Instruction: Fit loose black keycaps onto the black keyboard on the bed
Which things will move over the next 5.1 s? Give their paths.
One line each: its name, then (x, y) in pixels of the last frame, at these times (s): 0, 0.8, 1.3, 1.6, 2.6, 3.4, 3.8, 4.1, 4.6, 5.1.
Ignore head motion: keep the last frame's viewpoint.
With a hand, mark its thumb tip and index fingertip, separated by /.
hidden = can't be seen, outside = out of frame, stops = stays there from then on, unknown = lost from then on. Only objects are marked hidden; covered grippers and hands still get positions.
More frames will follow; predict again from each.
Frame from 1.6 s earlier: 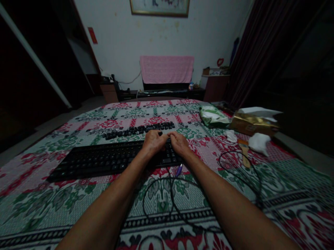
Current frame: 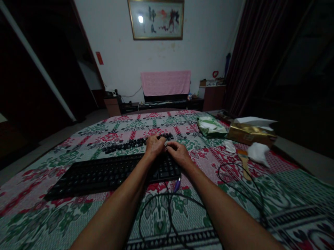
black keycap: (164, 147) (169, 147) (172, 147) (175, 146) (175, 148) (177, 147) (177, 137) (174, 138) stops
left hand: (162, 139)/(164, 142) (175, 145)/(177, 143) (173, 143)/(176, 143) (160, 138)/(161, 138) (154, 144)/(154, 147) stops
right hand: (168, 148)/(165, 145) (173, 148)/(172, 143) (173, 148)/(172, 145) (176, 148)/(175, 143) (177, 150)/(175, 151) (180, 150)/(179, 152) (179, 138)/(179, 137) (177, 138)/(177, 138) (176, 138)/(177, 138) (175, 138)/(173, 135)

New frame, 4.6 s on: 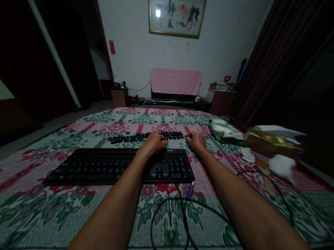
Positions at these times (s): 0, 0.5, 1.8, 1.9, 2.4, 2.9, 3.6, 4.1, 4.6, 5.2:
left hand: (166, 142)/(165, 145) (167, 142)/(165, 145) (162, 136)/(161, 140) (164, 136)/(162, 142) (181, 144)/(175, 149) (182, 151)/(179, 154) (188, 155)/(181, 157) (187, 148)/(180, 154) (186, 146)/(181, 152) (178, 138)/(176, 144)
right hand: (187, 137)/(187, 137) (186, 138)/(184, 134) (186, 139)/(187, 134) (186, 140)/(187, 134) (192, 145)/(189, 143) (185, 150)/(178, 148) (185, 150)/(179, 150) (186, 149)/(180, 151) (184, 149)/(179, 150) (182, 148)/(179, 144)

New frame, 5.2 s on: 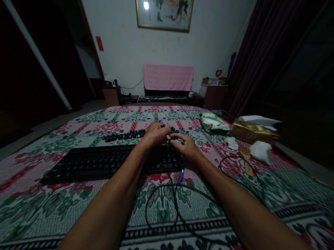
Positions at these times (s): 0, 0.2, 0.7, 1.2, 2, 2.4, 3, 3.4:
black keycap: (168, 140) (169, 140) (177, 138) (176, 137) (182, 135) (181, 131) stops
left hand: (168, 132)/(167, 138) (169, 132)/(168, 138) (176, 132)/(177, 135) (174, 133)/(175, 134) (172, 137)/(172, 138) (174, 136)/(173, 137) (173, 136)/(172, 137) (176, 141)/(173, 145)
right hand: (172, 141)/(170, 138) (172, 141)/(170, 140) (177, 137)/(175, 136) (178, 139)/(175, 134) (182, 137)/(182, 136) (181, 133)/(181, 131) (184, 133)/(185, 130) (180, 143)/(173, 142)

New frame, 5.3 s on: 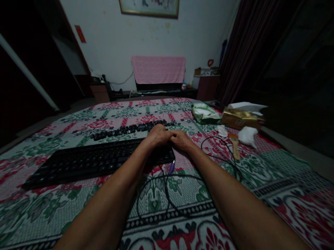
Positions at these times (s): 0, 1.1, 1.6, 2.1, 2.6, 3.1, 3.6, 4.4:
black keycap: hidden (159, 134) (163, 133) (173, 133) (174, 133) (175, 129) (177, 124) (176, 123)
right hand: (168, 136)/(164, 136) (165, 134)/(161, 129) (163, 133)/(160, 129) (174, 132)/(175, 134) (176, 134)/(176, 136) (177, 131)/(178, 132) (177, 124)/(179, 124) (177, 124)/(179, 121)

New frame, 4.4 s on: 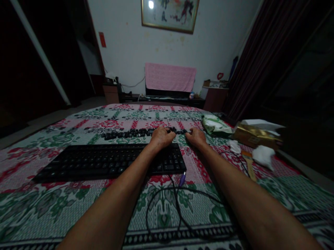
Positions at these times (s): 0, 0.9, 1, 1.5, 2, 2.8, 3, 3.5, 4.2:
left hand: (173, 134)/(173, 138) (175, 146)/(173, 152) (176, 146)/(174, 153) (179, 147)/(175, 152) (181, 147)/(174, 150) (173, 144)/(172, 144) (173, 141)/(172, 141) (176, 138)/(171, 141) (177, 143)/(173, 149)
right hand: (187, 134)/(189, 131) (181, 144)/(176, 141) (182, 144)/(176, 141) (181, 146)/(175, 143) (180, 146)/(175, 143) (179, 144)/(175, 139) (175, 145)/(171, 140) (174, 146)/(169, 142) (180, 145)/(174, 141)

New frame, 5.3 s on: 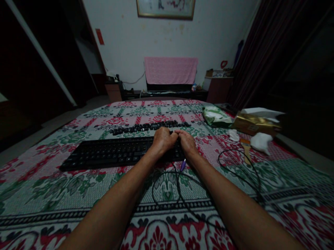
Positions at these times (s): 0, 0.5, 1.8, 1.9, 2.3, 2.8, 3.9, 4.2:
left hand: (175, 133)/(173, 139) (178, 136)/(175, 137) (181, 133)/(174, 142) (181, 133)/(174, 143) (179, 136)/(175, 141) (179, 134)/(174, 141) (170, 125)/(170, 131) (174, 124)/(174, 129)
right hand: (180, 135)/(174, 132) (180, 137)/(174, 133) (180, 139)/(173, 136) (180, 139)/(173, 137) (179, 138)/(172, 136) (179, 138)/(172, 136) (173, 136)/(171, 135) (174, 134)/(174, 132)

